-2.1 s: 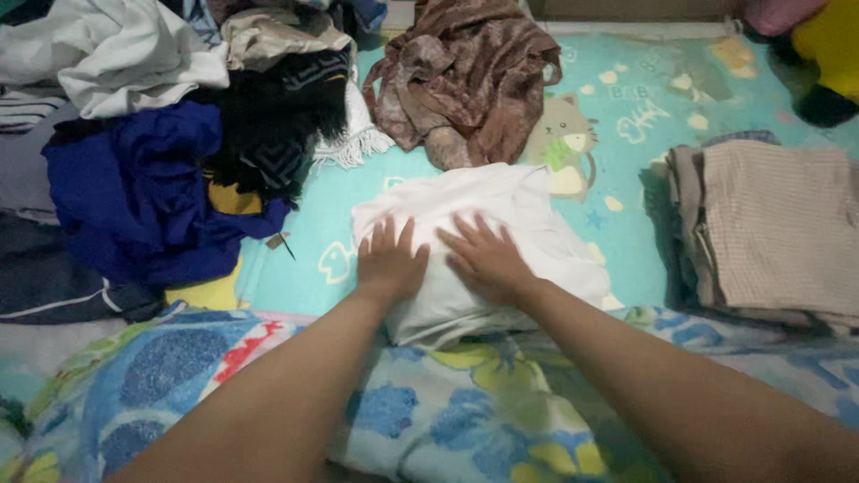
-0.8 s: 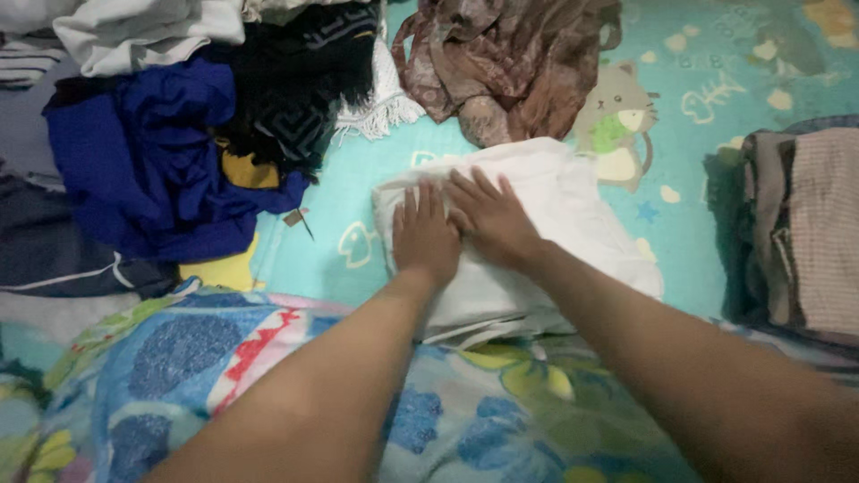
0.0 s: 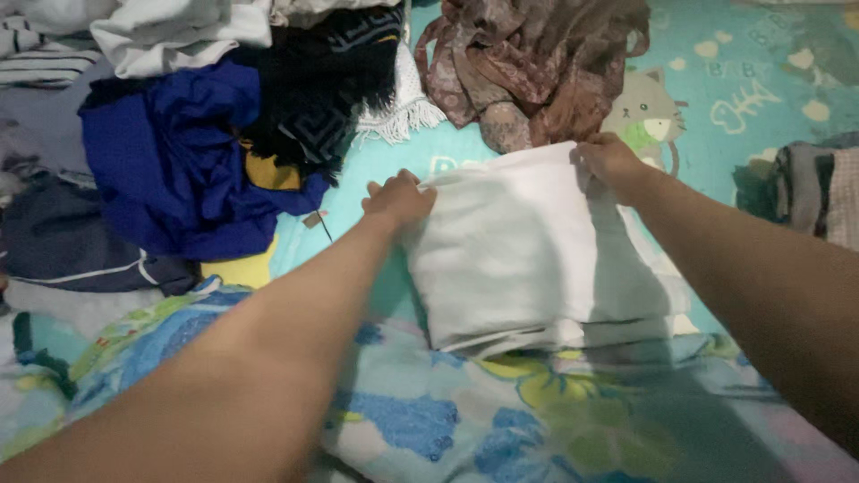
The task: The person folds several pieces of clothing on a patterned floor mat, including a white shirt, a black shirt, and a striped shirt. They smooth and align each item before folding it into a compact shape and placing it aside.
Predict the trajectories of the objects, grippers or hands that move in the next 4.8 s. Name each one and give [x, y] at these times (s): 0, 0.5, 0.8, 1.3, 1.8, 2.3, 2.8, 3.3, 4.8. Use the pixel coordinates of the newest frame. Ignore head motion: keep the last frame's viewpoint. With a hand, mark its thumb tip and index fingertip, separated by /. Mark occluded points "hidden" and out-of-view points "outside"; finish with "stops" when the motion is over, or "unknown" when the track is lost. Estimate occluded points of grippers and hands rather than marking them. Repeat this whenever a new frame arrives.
folded white top: [540, 255] [521, 246] [536, 240] [524, 252] [539, 255] [535, 247] [524, 246] [529, 258] [530, 243]
left hand: [431, 195]/[410, 184] [416, 185]/[408, 158] [484, 253]/[468, 210] [481, 308]/[455, 248] [471, 307]/[461, 308] [441, 299]/[444, 302] [440, 305]/[446, 306] [445, 298]/[403, 272] [476, 260]/[446, 223]
right hand: [575, 146]/[576, 146] [585, 155]/[611, 120] [499, 268]/[500, 227] [589, 286]/[612, 245] [524, 335]/[523, 286] [556, 319]/[544, 339] [667, 296]/[654, 298] [643, 325]/[645, 305] [525, 264]/[532, 224]

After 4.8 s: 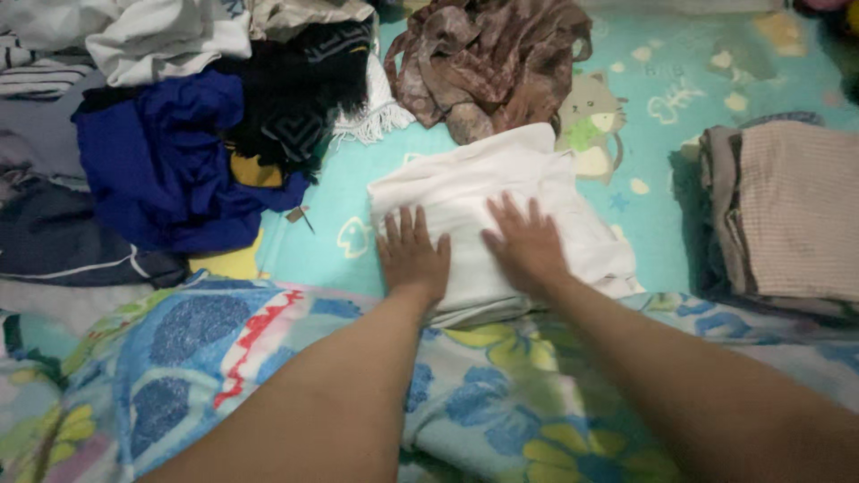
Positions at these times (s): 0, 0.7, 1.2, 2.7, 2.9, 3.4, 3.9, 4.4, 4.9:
folded white top: [490, 221] [492, 226] [512, 212] [835, 183] [795, 206] [781, 213] [767, 225] [754, 224] [770, 220]
left hand: [443, 240]/[415, 209] [415, 231]/[388, 242] [452, 198]/[461, 197] [822, 156]/[824, 177] [795, 199]/[763, 203] [792, 233]/[711, 183] [805, 183]/[801, 141] [772, 194]/[769, 149] [803, 229]/[779, 173]
right hand: [486, 240]/[491, 205] [489, 259]/[473, 270] [464, 286]/[442, 268] outside outside outside [805, 185]/[806, 153] [818, 167]/[843, 139] [831, 194]/outside

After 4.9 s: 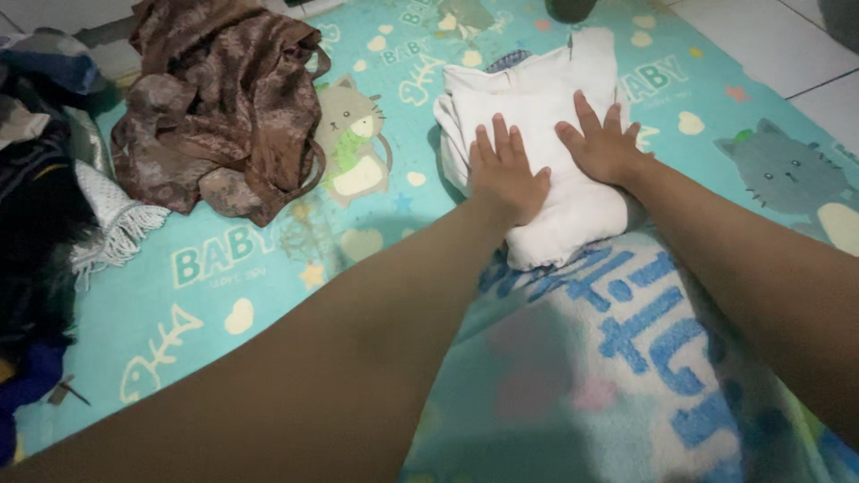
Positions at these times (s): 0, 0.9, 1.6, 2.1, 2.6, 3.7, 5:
white button-up shirt: outside outside outside outside outside outside [303, 125]
left hand: [548, 169]/[509, 125] [336, 301]/[324, 252] [209, 407]/[205, 383] [241, 398]/[215, 365] [235, 379]/[217, 355] outside outside
right hand: [553, 127]/[577, 94] [484, 168]/[522, 119] [305, 362]/[292, 287] [300, 369]/[288, 289] [300, 371]/[288, 291] outside outside

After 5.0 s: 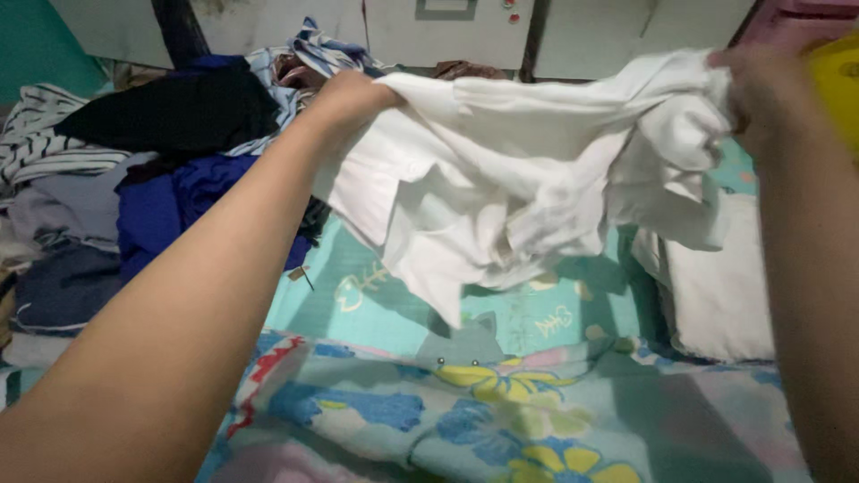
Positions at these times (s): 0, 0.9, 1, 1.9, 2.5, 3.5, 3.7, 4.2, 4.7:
white button-up shirt: [523, 168] [474, 231] [471, 218] [460, 197] [492, 232] [447, 204] [447, 205] [469, 214] [458, 111]
left hand: [400, 102]/[392, 102] [467, 290]/[444, 274] [474, 282]/[455, 276] [405, 147]/[381, 120] [368, 171]/[374, 171] outside/[326, 10] [266, 48]/[300, 68] [302, 167]/[283, 150] [211, 88]/[204, 74]
right hand: [715, 57]/[704, 64] [570, 163]/[562, 168] [583, 95]/[572, 101] [579, 165]/[572, 173] [598, 170]/[633, 126] [503, 271]/[503, 275] [575, 190]/[568, 199] [622, 174]/[639, 161] unknown

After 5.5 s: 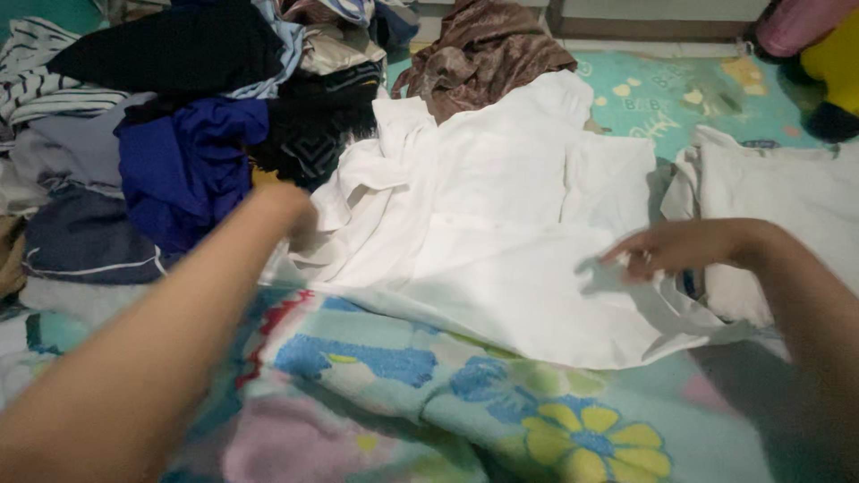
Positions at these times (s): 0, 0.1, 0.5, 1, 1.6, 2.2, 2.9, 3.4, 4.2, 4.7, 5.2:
white button-up shirt: [497, 228] [486, 227] [484, 226] [486, 230] [469, 232] [465, 229] [479, 239] [491, 229] stops
left hand: [303, 232]/[311, 227] [379, 239]/[388, 233] [524, 278]/[532, 277] [510, 251]/[508, 266] [503, 275]/[501, 290] [466, 236]/[475, 256] [510, 252]/[500, 270] [519, 263]/[512, 277] [506, 269]/[510, 280] [517, 267]/[511, 278] [507, 268]/[515, 282]
right hand: [631, 279]/[615, 265] [595, 234]/[584, 229] [544, 246]/[550, 246] [521, 252]/[513, 256] [515, 268]/[520, 270] [521, 277]/[516, 279] [523, 280]/[523, 286] [540, 268]/[529, 269] [525, 270]/[525, 273] [532, 264]/[536, 266] [529, 279]/[539, 273]

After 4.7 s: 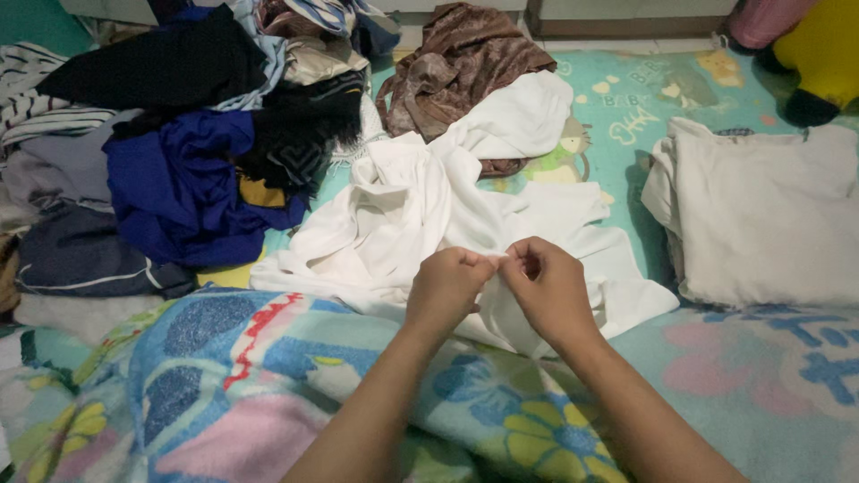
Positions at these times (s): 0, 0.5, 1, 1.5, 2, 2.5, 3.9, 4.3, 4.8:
white button-up shirt: [463, 225] [458, 225] [461, 229] [470, 230] [472, 235] [470, 235] [490, 232] [496, 233] [493, 226]
left hand: [492, 262]/[487, 274] [484, 265]/[492, 278] [473, 249]/[473, 264] [486, 230]/[486, 239] [482, 221]/[480, 233] [476, 205]/[474, 225] [488, 176]/[487, 222] [532, 190]/[507, 200] [521, 223]/[509, 249]
right hand: [505, 259]/[510, 261] [503, 273]/[513, 266] [508, 274]/[502, 279] [493, 238]/[506, 241] [496, 220]/[492, 223] [493, 205]/[479, 209] [508, 214]/[505, 228] [553, 205]/[558, 201] [534, 228]/[528, 233]

